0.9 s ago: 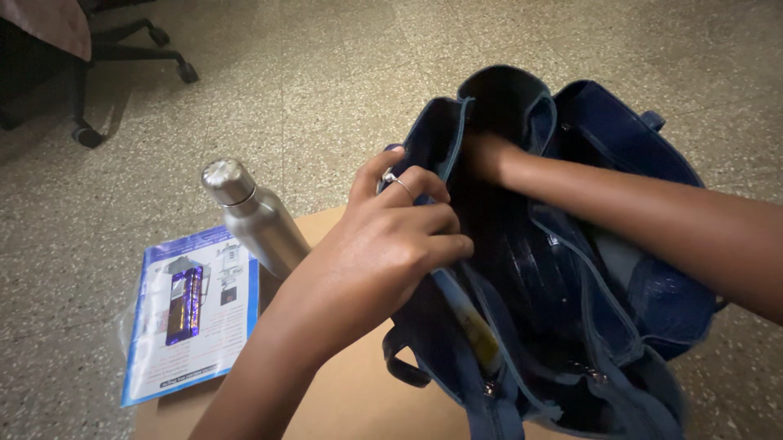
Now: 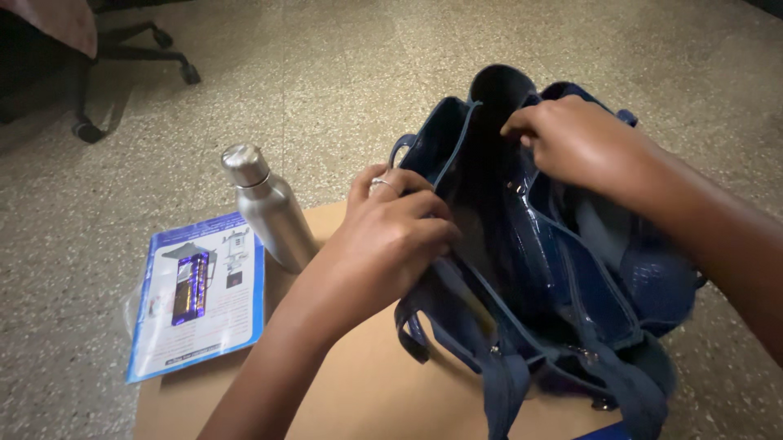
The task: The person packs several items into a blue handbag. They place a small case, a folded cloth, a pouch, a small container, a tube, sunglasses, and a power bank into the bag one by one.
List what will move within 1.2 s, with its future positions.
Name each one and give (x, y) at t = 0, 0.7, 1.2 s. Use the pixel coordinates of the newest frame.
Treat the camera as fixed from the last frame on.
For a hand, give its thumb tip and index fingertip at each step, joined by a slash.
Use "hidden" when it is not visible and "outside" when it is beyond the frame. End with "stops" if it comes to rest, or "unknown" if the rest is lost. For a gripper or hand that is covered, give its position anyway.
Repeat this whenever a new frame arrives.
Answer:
blue handbag: (544, 251) (528, 253) (528, 253)
left hand: (440, 250)/(452, 238) (314, 278)/(307, 253) (246, 311)/(230, 282)
right hand: (532, 140)/(510, 128) (433, 357)/(426, 278) (233, 380)/(210, 334)

